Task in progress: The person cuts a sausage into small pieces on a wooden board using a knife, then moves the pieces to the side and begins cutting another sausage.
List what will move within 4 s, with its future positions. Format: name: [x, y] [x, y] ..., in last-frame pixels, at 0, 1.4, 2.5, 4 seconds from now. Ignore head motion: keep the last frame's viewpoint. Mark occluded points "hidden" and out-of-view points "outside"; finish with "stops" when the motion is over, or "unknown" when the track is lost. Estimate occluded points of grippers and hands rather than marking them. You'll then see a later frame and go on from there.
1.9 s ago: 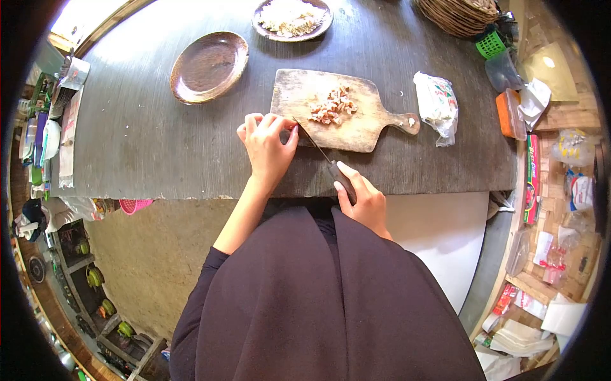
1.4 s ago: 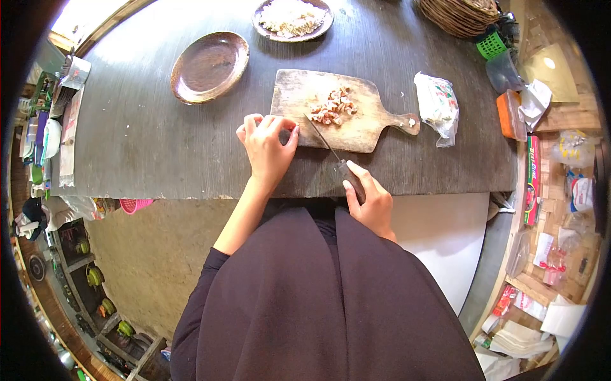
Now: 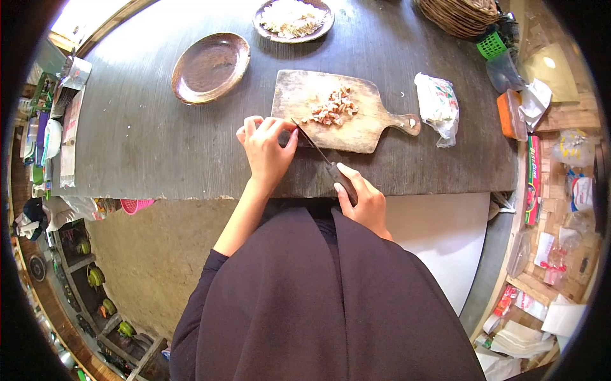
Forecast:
dark-handled kitchen knife: hidden [328, 161] [332, 165] [366, 149]

